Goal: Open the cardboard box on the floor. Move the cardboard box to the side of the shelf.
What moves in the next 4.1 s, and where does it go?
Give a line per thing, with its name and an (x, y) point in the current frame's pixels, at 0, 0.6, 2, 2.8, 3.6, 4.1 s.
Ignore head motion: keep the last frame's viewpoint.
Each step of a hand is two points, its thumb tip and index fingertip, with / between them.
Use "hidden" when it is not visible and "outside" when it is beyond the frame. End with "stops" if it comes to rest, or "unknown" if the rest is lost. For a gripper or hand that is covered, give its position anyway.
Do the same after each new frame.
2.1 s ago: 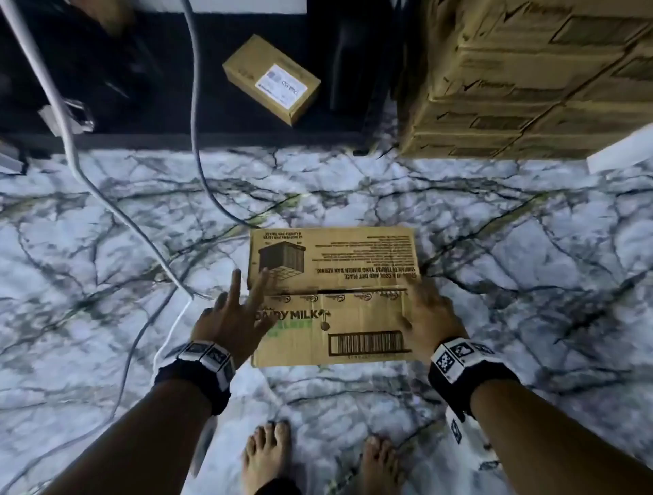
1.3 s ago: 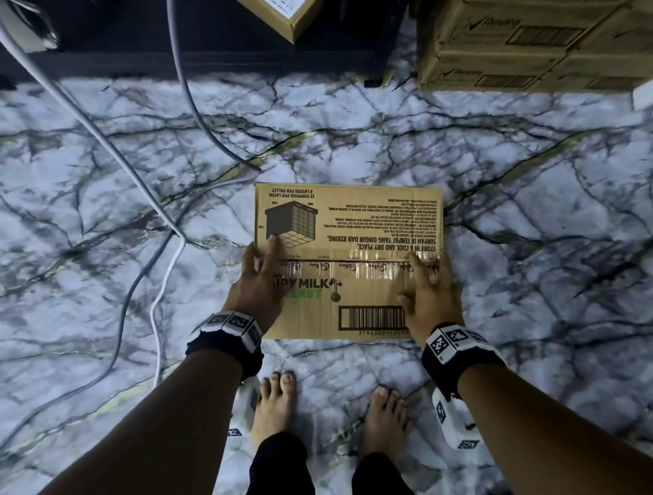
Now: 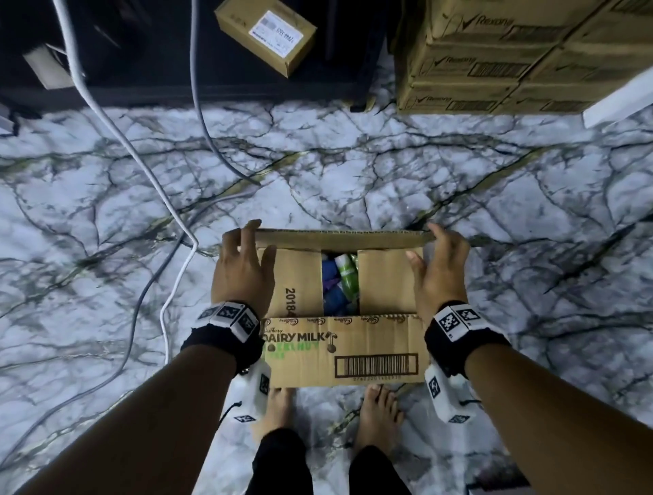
Dairy Milk cardboard box: (341, 304) (340, 282) (342, 323) (343, 309) (336, 318) (342, 310)
left hand: (271, 250)/(257, 223) (279, 260)/(272, 218) (275, 433)/(269, 431) (343, 340)/(287, 291) (217, 363)/(194, 311) (273, 333)/(249, 294)
right hand: (417, 251)/(432, 225) (409, 253)/(417, 215) (412, 425)/(406, 420) (353, 349)/(375, 302) (452, 370)/(465, 309) (425, 343)/(415, 291)

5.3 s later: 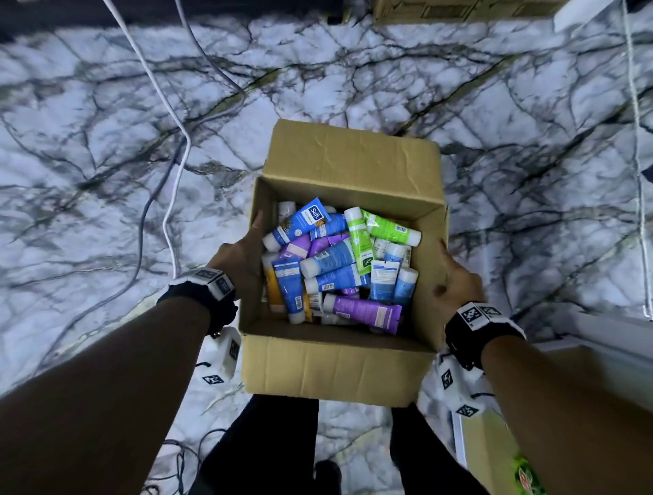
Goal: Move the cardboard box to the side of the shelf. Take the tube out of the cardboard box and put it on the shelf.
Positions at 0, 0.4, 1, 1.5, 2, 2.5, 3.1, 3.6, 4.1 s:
Dairy Milk cardboard box: (344, 265) (393, 347) (406, 424) (397, 430) (394, 434) (401, 449) stops
light blue tube with white top: (329, 259) (329, 259) (329, 259) (329, 259) (329, 259) (329, 259) (357, 334) (380, 303) (542, 311)
green tube: (359, 240) (359, 240) (359, 240) (359, 240) (359, 240) (359, 240) (400, 401) (443, 438) outside
left hand: (263, 271)/(263, 208) (303, 339)/(308, 274) (325, 406)/(338, 351) (325, 410)/(338, 366) (323, 424)/(332, 385) (376, 413)/(376, 387) (381, 411)/(376, 387) (392, 429)/(382, 409) outside
right hand: (441, 282)/(439, 234) (483, 358)/(485, 315) (484, 434)/(492, 398) (456, 454)/(467, 426) (451, 468)/(459, 436) (403, 417)/(414, 400) (386, 419)/(405, 396) (454, 435)/(454, 425) outside

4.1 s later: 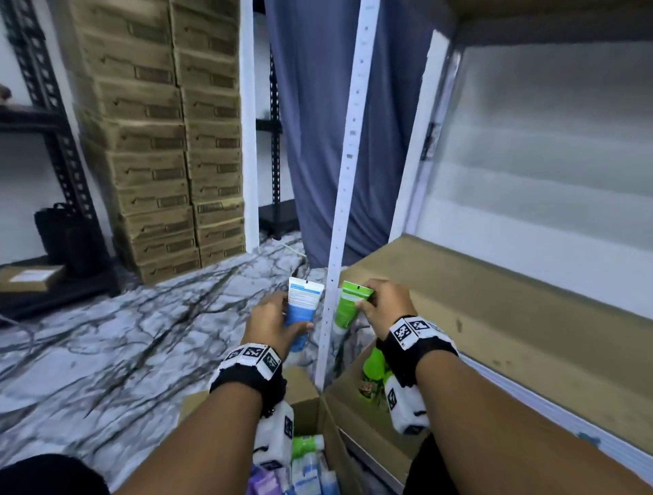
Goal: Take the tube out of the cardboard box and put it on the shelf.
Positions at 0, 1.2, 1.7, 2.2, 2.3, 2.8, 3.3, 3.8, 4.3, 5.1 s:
light blue tube with white top: (301, 310) (422, 256) (426, 238) (426, 219) stops
green tube: (350, 305) (462, 275) (454, 256) (445, 232) (445, 230) (444, 227) stops
green tube: (307, 444) (307, 444) (307, 444) (307, 444) (307, 444) (307, 444) (307, 444) (307, 444) (307, 444) (285, 450)
left hand: (309, 331)/(292, 310) (427, 268)/(412, 243) (424, 251)/(413, 234) (426, 228)/(413, 214) (427, 224)/(413, 211) (427, 227)/(413, 214) (411, 254)/(403, 249) (308, 357)/(302, 362) (252, 462)/(248, 450) (257, 477)/(240, 462)
right hand: (356, 304)/(357, 299) (458, 283)/(463, 272) (456, 262)/(456, 251) (448, 237)/(450, 228) (447, 234)/(450, 224) (442, 234)/(454, 222) (428, 260)/(435, 251) (339, 346)/(338, 347) (307, 432)/(303, 436) (298, 433)/(295, 435)

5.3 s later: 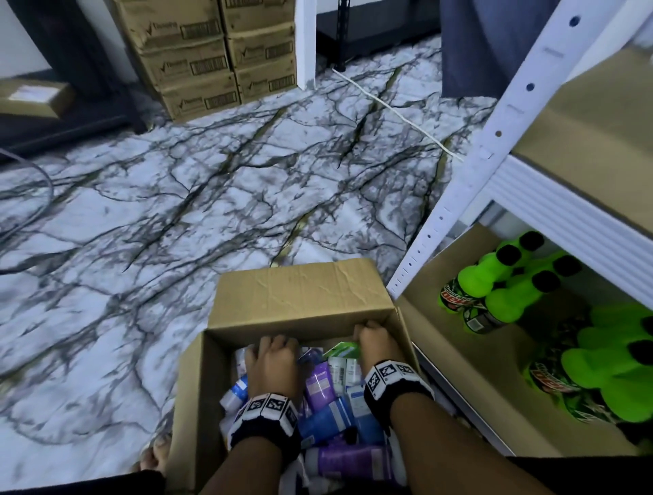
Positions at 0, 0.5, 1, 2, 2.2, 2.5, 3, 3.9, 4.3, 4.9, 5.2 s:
dark blue tube: (307, 356) (342, 314) (565, 203) outside outside outside outside outside stops
green tube: (343, 350) (391, 316) outside outside outside outside outside outside stops
left hand: (308, 361)/(298, 350) (353, 320)/(337, 317) (619, 209)/(582, 138) outside outside outside outside outside (624, 187)/(603, 207) (287, 358)/(274, 362) (288, 350)/(289, 346)
right hand: (365, 339)/(357, 336) (391, 334)/(396, 310) (643, 269)/outside outside outside outside outside outside outside (374, 350)/(374, 340) (338, 358)/(344, 365)

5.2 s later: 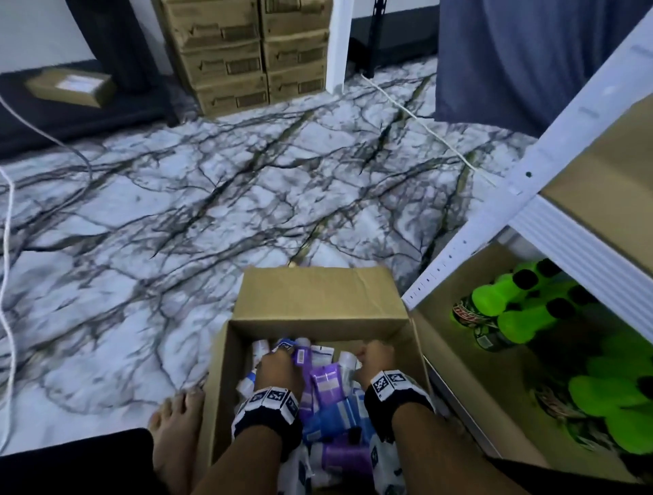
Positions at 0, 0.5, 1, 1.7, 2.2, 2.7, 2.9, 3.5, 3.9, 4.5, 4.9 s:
purple tube: hidden hidden hidden (332, 360) (458, 286) outside outside outside outside outside outside
white tube with blue stripe: hidden hidden (352, 367) (382, 354) (559, 289) outside outside outside outside outside outside
left hand: (304, 350)/(304, 346) (307, 364)/(309, 358) (314, 360)/(308, 344) (321, 345)/(307, 325) (440, 316)/(387, 266) outside outside outside outside outside outside
right hand: (348, 362)/(354, 369) (341, 376)/(342, 362) (346, 397)/(341, 366) (394, 360)/(412, 345) (547, 351)/(554, 316) outside outside outside outside outside outside

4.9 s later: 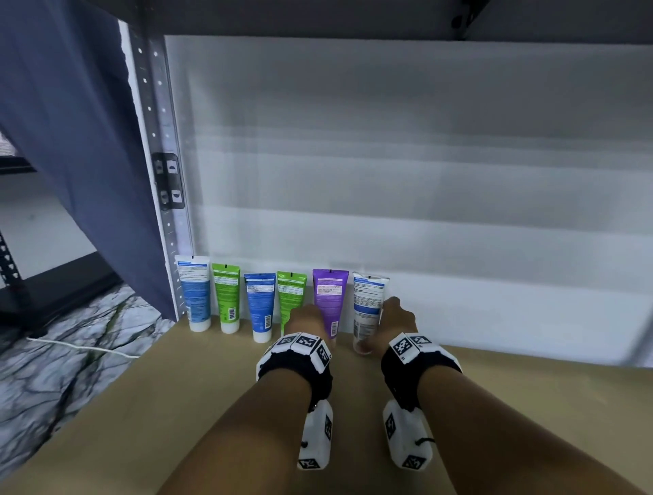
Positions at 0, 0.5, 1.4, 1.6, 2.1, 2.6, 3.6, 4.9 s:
white tube with blue stripe: hidden hidden hidden hidden hidden hidden outside (109, 454)
white tube with blue stripe: hidden hidden hidden hidden hidden outside outside (231, 418)
left hand: (330, 339)/(316, 324) (239, 421)/(232, 413) outside outside outside outside outside (121, 400)/(94, 399)
right hand: (357, 346)/(383, 314) (315, 435)/(337, 396) outside outside outside outside outside (212, 475)/(228, 430)

